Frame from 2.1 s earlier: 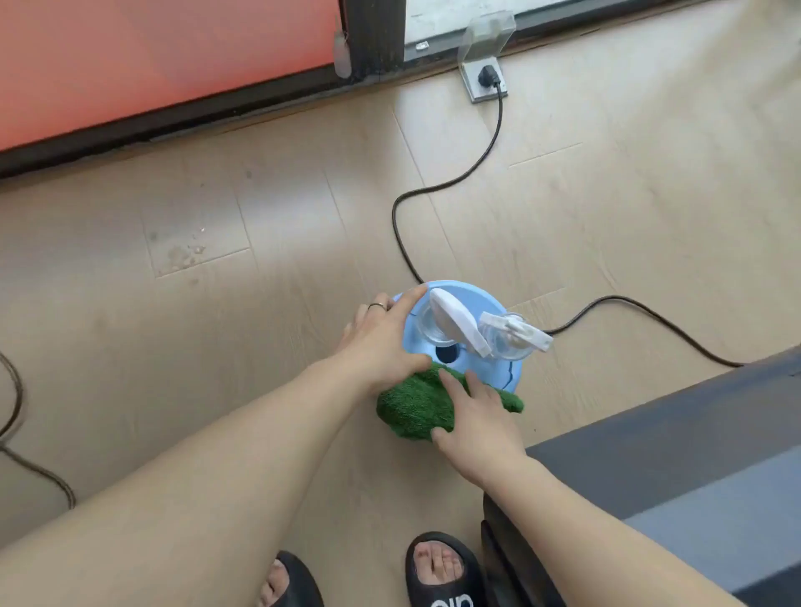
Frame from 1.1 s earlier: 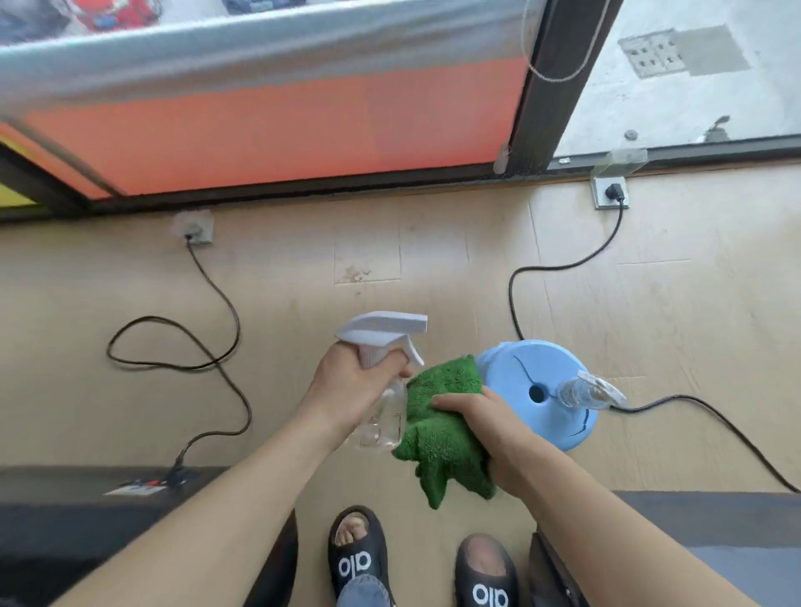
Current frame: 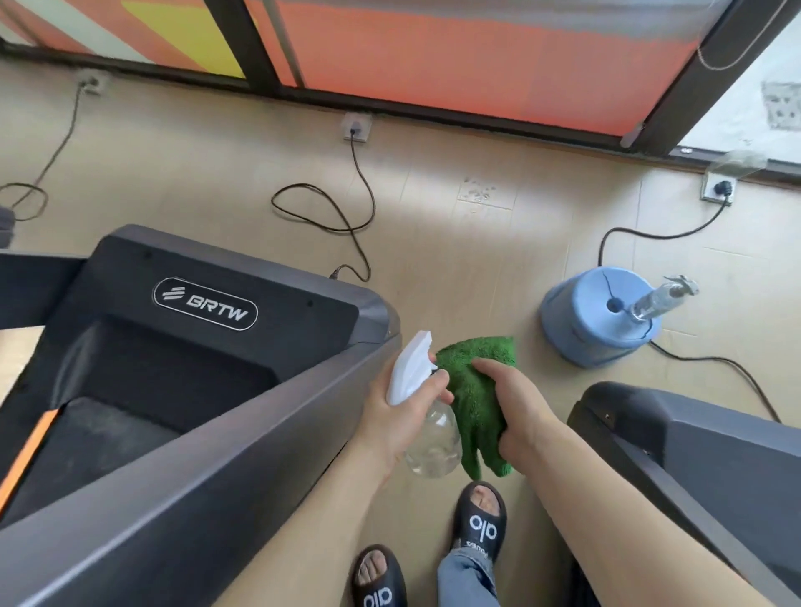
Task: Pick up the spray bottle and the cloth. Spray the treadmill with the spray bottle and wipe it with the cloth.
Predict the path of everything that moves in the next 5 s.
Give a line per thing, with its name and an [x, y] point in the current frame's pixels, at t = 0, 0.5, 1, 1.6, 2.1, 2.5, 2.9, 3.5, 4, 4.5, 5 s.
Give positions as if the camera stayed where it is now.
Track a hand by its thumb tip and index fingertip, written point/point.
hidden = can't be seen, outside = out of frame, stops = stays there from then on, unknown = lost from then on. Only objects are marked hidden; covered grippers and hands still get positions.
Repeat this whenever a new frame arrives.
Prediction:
clear spray bottle with white trigger head: [425, 413] outside outside outside outside outside outside outside outside outside outside
green cloth: [478, 398] [382, 547] outside [275, 565] [249, 555] [257, 538] [256, 535] [257, 536] [257, 561] [290, 533] [285, 531]
left hand: [446, 373]/[436, 364] [346, 570]/[342, 556] outside/[276, 591] [188, 599]/[181, 585] [183, 587]/[190, 581] [189, 578]/[194, 581] [170, 587]/[177, 595] outside outside outside [149, 601]/[155, 604]
right hand: [467, 366]/[453, 372] [378, 548]/[405, 468] outside [277, 556]/[281, 534] [248, 540]/[251, 532] [263, 531]/[258, 517] [264, 528]/[260, 514] [265, 530]/[261, 517] [262, 553]/[258, 544] [294, 530]/[304, 514] [281, 525]/[296, 513]

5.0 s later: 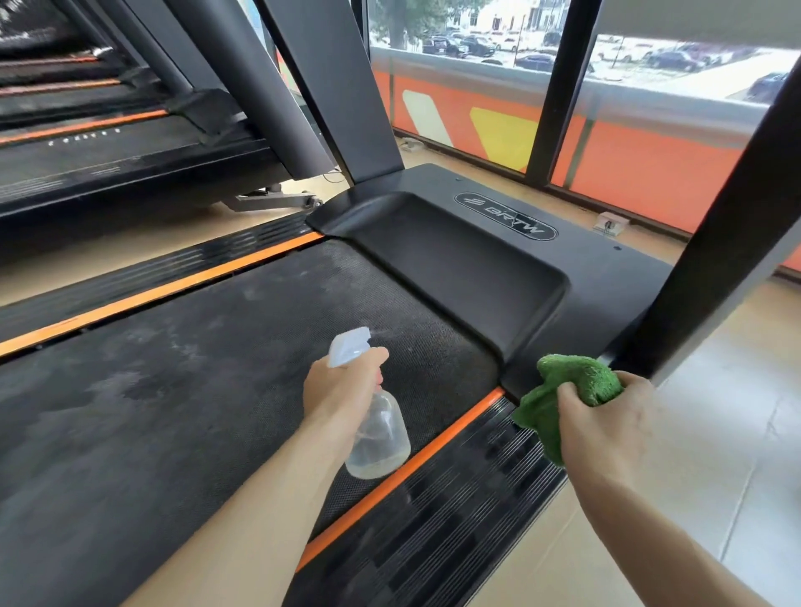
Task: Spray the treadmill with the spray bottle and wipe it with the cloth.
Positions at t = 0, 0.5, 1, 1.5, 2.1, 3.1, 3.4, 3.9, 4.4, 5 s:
clear spray bottle with white trigger head: [372, 413] [286, 394] [293, 381] [295, 376] [290, 377] [294, 379] [296, 380] [301, 402] [332, 432] [273, 523]
green cloth: [563, 398] [449, 340] [404, 332] [392, 355] [351, 407] [400, 351] [371, 412] [385, 414] [401, 412] [408, 404]
left hand: [384, 350]/[381, 364] [298, 354]/[294, 356] [305, 351]/[303, 344] [308, 352]/[305, 344] [301, 351]/[299, 342] [308, 360]/[304, 350] [310, 359]/[306, 347] [304, 362]/[306, 373] [334, 359]/[330, 369] [272, 441]/[279, 467]
right hand: [570, 381]/[603, 375] [451, 340]/[460, 324] [393, 333]/[411, 337] [387, 344]/[405, 343] [341, 399]/[367, 395] [398, 333]/[420, 339] [365, 413]/[388, 406] [381, 412]/[402, 407] [399, 411]/[420, 417] [407, 410]/[429, 411]

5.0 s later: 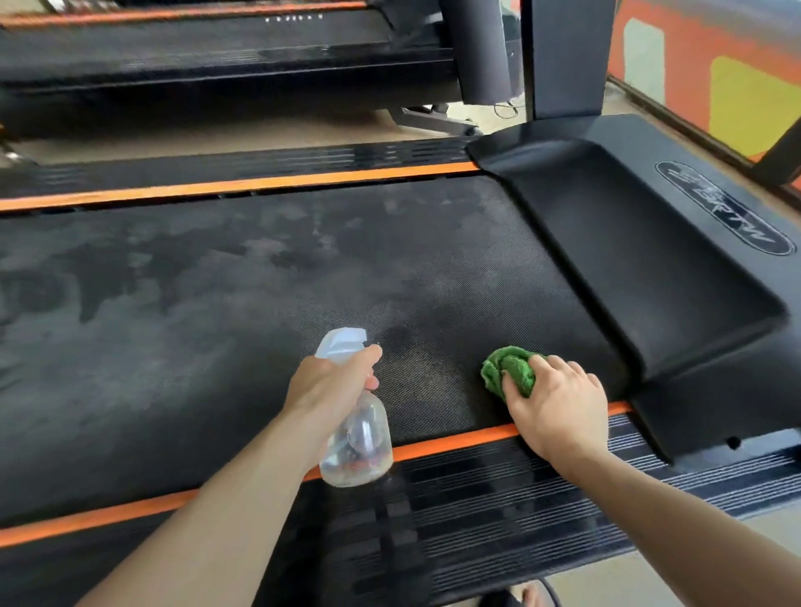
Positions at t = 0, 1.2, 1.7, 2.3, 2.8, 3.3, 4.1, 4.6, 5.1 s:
clear spray bottle with white trigger head: [353, 419] [364, 469] [278, 489] [238, 415] [238, 408] stops
green cloth: [509, 373] [510, 373] [508, 373] [496, 358] [400, 388] [352, 407] [461, 347] [482, 375] [440, 389]
left hand: [374, 349]/[373, 375] [388, 387]/[379, 407] [313, 397]/[301, 426] [266, 389]/[250, 388] [271, 399]/[237, 403] [277, 399]/[238, 398] stops
right hand: [506, 378]/[530, 390] [511, 376]/[533, 386] [509, 376]/[531, 386] [495, 350]/[515, 365] [398, 385]/[426, 382] [339, 412]/[369, 404] [450, 343]/[479, 354] [468, 363]/[498, 373] [426, 370]/[447, 366]

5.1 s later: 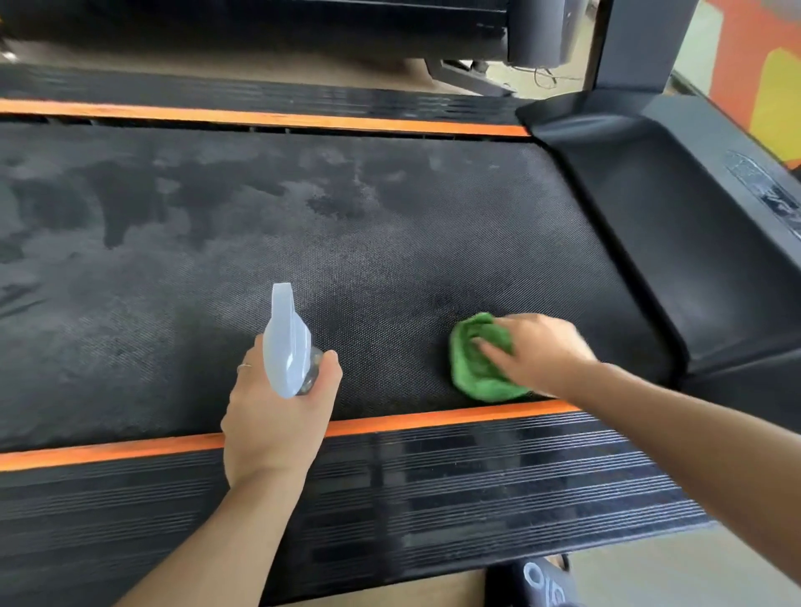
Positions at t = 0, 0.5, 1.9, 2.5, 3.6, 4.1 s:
green cloth: [486, 358] [374, 368] [437, 291] [379, 343] [394, 382] [437, 381]
right hand: [476, 337]/[492, 336] [354, 362]/[383, 362] [435, 280]/[460, 299] [371, 327]/[399, 332] [378, 387]/[412, 389] [420, 378]/[450, 383]

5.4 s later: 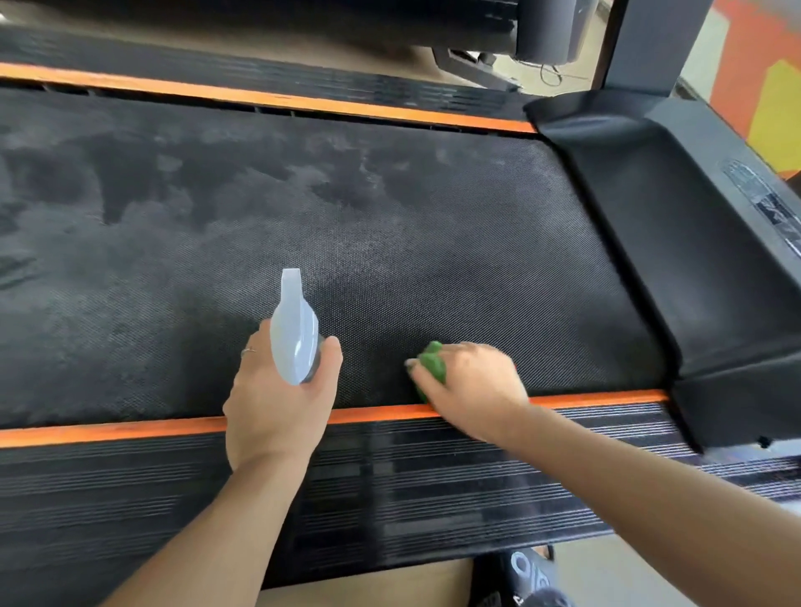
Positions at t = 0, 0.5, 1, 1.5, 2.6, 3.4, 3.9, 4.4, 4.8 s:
clear spray bottle with white trigger head: [297, 337] [296, 339] [298, 339] [297, 339] [296, 340] [294, 337] [293, 337] [268, 329] [257, 333]
green cloth: [433, 367] [472, 314] [463, 308] [437, 315] [393, 338] [517, 364] [426, 371] [386, 366] [401, 376]
left hand: [329, 334]/[292, 323] [325, 334]/[289, 325] [328, 332]/[291, 325] [328, 334]/[292, 327] [327, 333]/[294, 322] [324, 334]/[296, 329] [323, 332]/[289, 330] [299, 292]/[300, 287] [294, 262]/[292, 282]
right hand: [413, 360]/[441, 375] [456, 286]/[477, 313] [469, 258]/[469, 289] [433, 312]/[452, 302] [397, 325]/[413, 324] [513, 361]/[525, 366] [423, 369]/[434, 373] [390, 344]/[404, 357] [408, 362]/[422, 378]

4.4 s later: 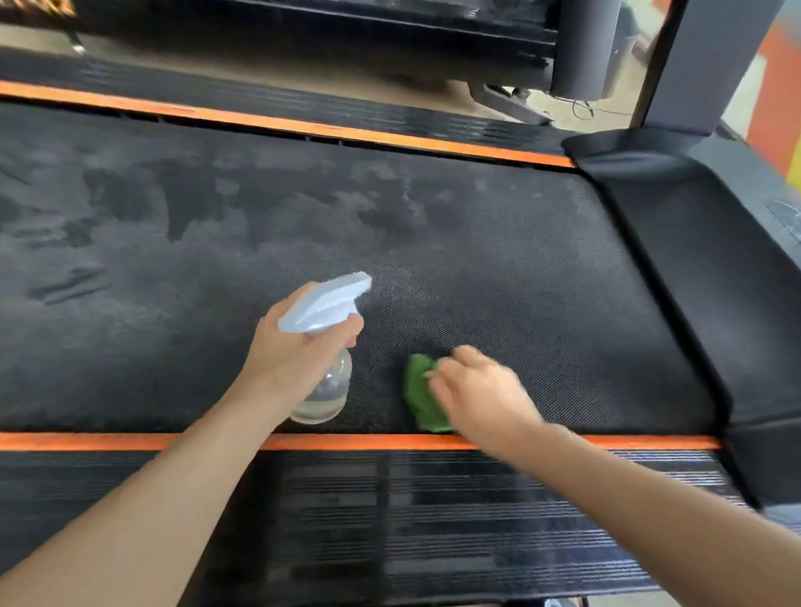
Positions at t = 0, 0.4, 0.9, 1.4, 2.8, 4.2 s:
clear spray bottle with white trigger head: [322, 350] [311, 354] [317, 334] [314, 335] [111, 489] [42, 467]
green cloth: [428, 393] [444, 405] [484, 392] stops
left hand: [353, 317]/[354, 312] [350, 287]/[346, 306] [340, 273]/[348, 293] [333, 278]/[336, 304] [167, 409]/[169, 439] [83, 354]/[96, 391]
right hand: [433, 371]/[445, 385] [452, 391]/[465, 408] [502, 378]/[511, 399] stops

